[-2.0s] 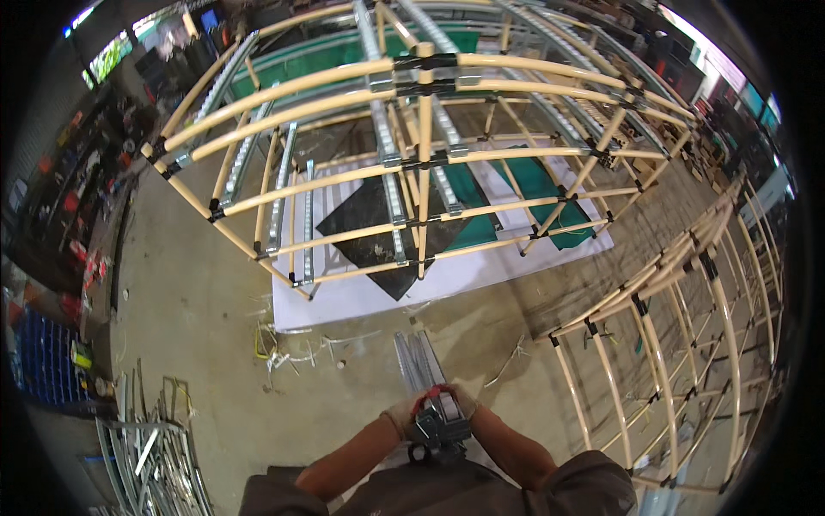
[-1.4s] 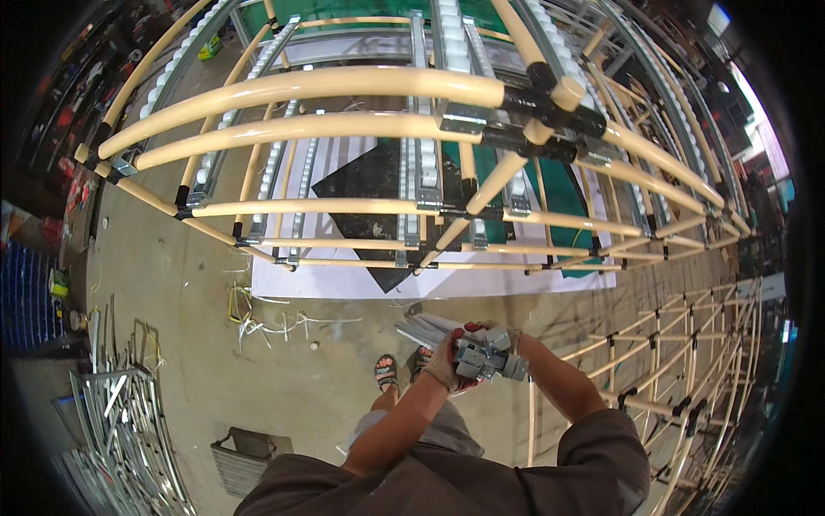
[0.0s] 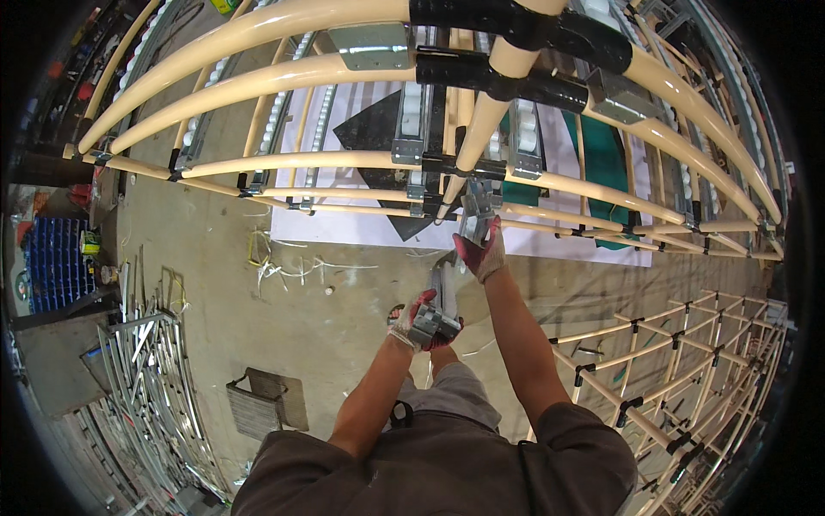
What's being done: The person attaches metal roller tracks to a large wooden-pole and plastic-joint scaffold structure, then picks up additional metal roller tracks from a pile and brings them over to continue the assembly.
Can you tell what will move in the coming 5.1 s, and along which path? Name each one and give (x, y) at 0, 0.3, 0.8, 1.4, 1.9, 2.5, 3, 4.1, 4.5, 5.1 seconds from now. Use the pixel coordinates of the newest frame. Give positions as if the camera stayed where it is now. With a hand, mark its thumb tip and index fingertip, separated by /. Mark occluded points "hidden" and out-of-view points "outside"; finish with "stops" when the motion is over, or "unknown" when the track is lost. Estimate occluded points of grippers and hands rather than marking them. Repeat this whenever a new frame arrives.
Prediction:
metal roller track with white rollers: (437, 307) (426, 331) (407, 375) (445, 379) (437, 388) (438, 392) (423, 347) (428, 344) (410, 407) (407, 394)
metal roller track with white rollers: (449, 304) (441, 330) (426, 372) (460, 382) (471, 388) (494, 393) (504, 395) (503, 393) (504, 388) (495, 389)
left hand: (433, 290)/(456, 300) (427, 340)/(447, 343) (414, 376)/(428, 382) (452, 398)/(455, 402) (455, 360)/(450, 365) (453, 375)/(448, 380) (407, 385)/(398, 380) (402, 402)/(394, 392) (392, 383)/(394, 373) (413, 357)/(415, 357)
right hand: (502, 218)/(472, 225) (460, 293)/(451, 301) (424, 368)/(415, 372) (453, 389)/(445, 392) (468, 386)/(463, 389) (488, 420)/(501, 399) (502, 428)/(511, 415) (513, 429)/(504, 436) (510, 424)/(510, 429) (496, 420)/(497, 422)

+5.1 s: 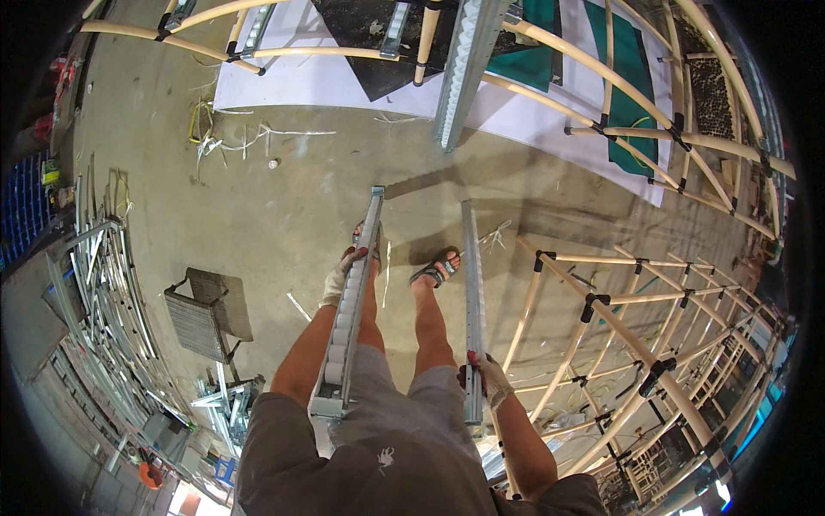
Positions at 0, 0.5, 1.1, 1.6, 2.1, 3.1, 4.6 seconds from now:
metal roller track with white rollers: (351, 303) (338, 308) (519, 329) (649, 249) (634, 88) (612, 58) (627, 42)
metal roller track with white rollers: (473, 310) (464, 312) (528, 335) (535, 327) (506, 304) (492, 290) (583, 294)
metal roller track with white rollers: (467, 67) (467, 67) (467, 67) (467, 67) (467, 67) (467, 67) (436, 28)
left hand: (362, 250)/(367, 250) (342, 334)/(352, 341) (428, 363)/(428, 370) (511, 334)/(507, 310) (577, 120)/(573, 118) (589, 83)/(583, 83) (459, 48)/(423, 29)
right hand: (471, 353)/(471, 357) (466, 352)/(467, 355) (490, 381)/(504, 375) (485, 393)/(499, 388) (457, 401)/(471, 400) (431, 402)/(437, 412) (576, 351)/(582, 339)

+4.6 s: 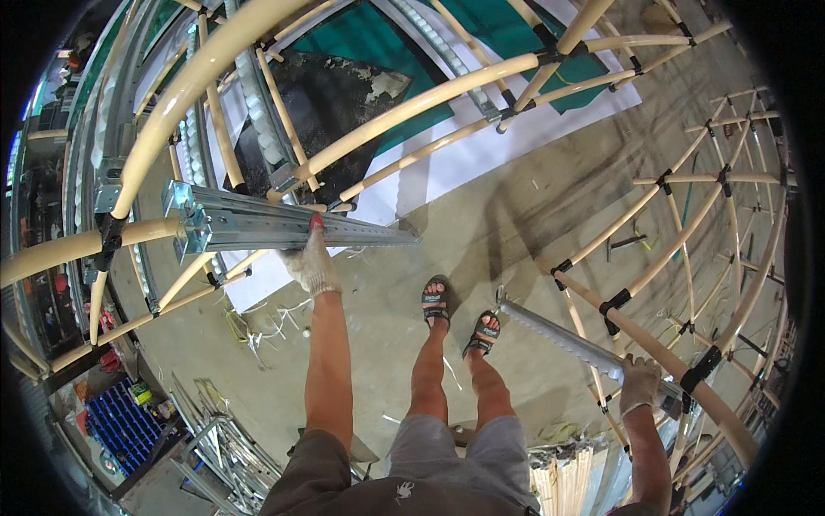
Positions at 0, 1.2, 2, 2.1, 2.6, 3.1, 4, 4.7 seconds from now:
metal roller track with white rollers: (284, 230) (382, 327) (340, 406) (329, 380) (349, 373) (494, 277) outside outside
left hand: (317, 220)/(288, 224) (423, 317)/(414, 292) (390, 417)/(397, 358) (332, 434)/(338, 361) (285, 424)/(345, 340) (427, 183)/(490, 189) (400, 124)/(388, 135) (400, 127)/(392, 148)
right hand: (629, 377)/(632, 359) (616, 367)/(618, 352) (501, 326)/(538, 274) (498, 327)/(530, 275) (495, 443)/(511, 425) (527, 477)/(551, 451) (467, 23)/(493, 3) (481, 32)/(505, 18)

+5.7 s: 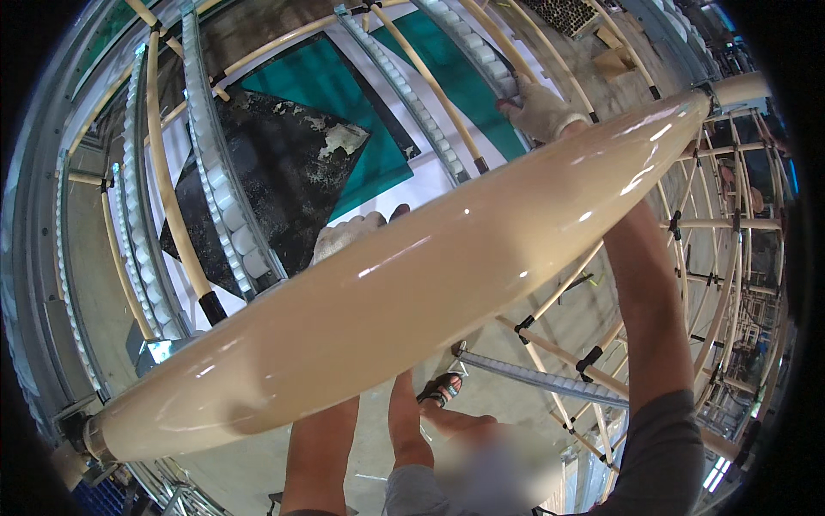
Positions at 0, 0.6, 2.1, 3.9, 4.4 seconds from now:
metal roller track with white rollers: (474, 49) (463, 41) (522, 93) stops
metal roller track with white rollers: (161, 350) (161, 350) (411, 374) hidden hidden
left hand: (394, 221)/(382, 204) (307, 357)/(257, 369) (386, 307)/(386, 316) (374, 425)/(351, 409) (373, 425)/(350, 409)
right hand: (496, 101)/(510, 78) (532, 132)/(547, 105) (485, 462)/(494, 448) (328, 219)/(326, 223) (296, 232)/(315, 221)

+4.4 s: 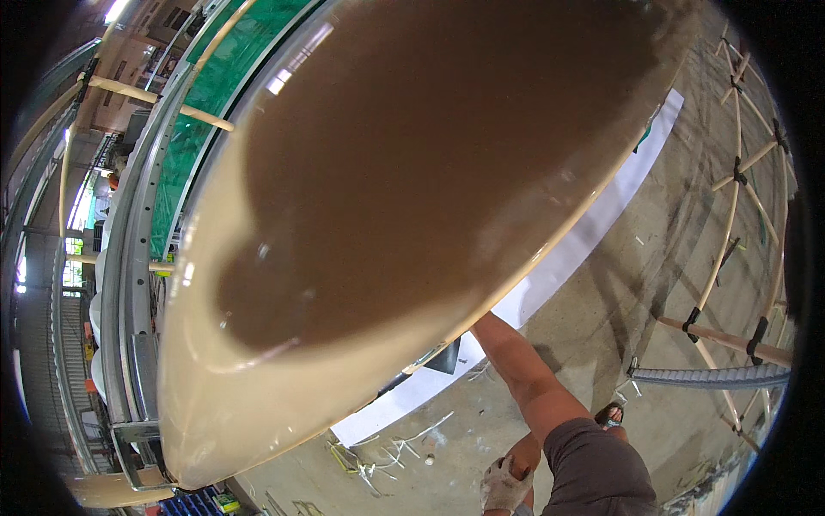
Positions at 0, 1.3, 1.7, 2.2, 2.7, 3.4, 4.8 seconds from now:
metal roller track with white rollers: hidden hidden (407, 236) (392, 218) (391, 234) (406, 215) (400, 227)
left hand: (532, 470)/(510, 456) (533, 476)/(513, 460) (537, 474)/(518, 461) (534, 479)/(515, 467) (531, 479)/(514, 468) (532, 479)/(518, 468) (534, 481)/(520, 472)
right hand: (439, 285)/(455, 271) (435, 283)/(453, 268) (452, 287)/(457, 275) (447, 287)/(454, 272) (442, 292)/(451, 272) (460, 279)/(468, 269) (482, 330)/(481, 298)

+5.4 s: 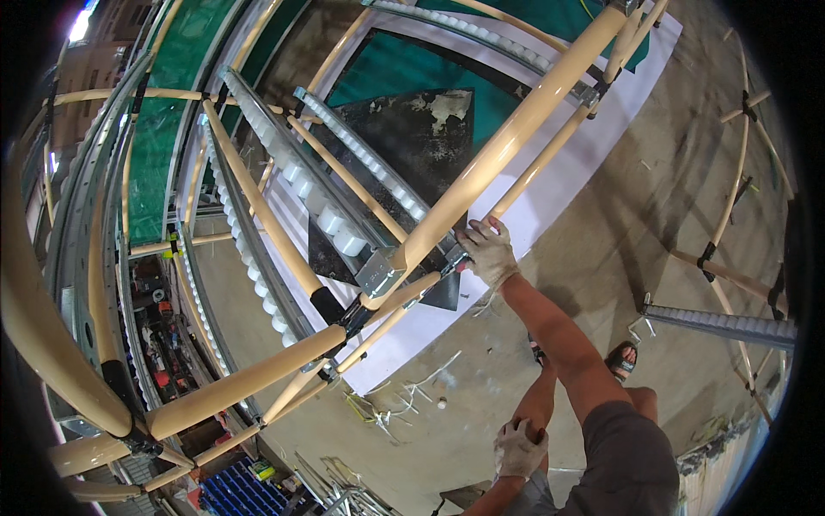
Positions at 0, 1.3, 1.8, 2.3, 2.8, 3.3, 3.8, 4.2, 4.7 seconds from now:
metal roller track with white rollers: (374, 168) (368, 159) (366, 159) (375, 165) (375, 165) (388, 191) (393, 188) (365, 162) (364, 158)
left hand: (544, 431)/(528, 419) (539, 429)/(525, 418) (538, 429)/(524, 417) (541, 435)/(527, 425) (523, 391)/(501, 376) (439, 218)/(416, 228) (434, 207)/(417, 219) (432, 202)/(412, 217) (434, 221)/(429, 229)
right hand: (463, 266)/(461, 231) (436, 237)/(441, 225) (432, 241)/(430, 221) (482, 204)/(483, 193) (490, 236)/(489, 214) (480, 231)/(480, 231) (484, 231)/(481, 224) (552, 298)/(551, 275) (534, 207)/(536, 166)

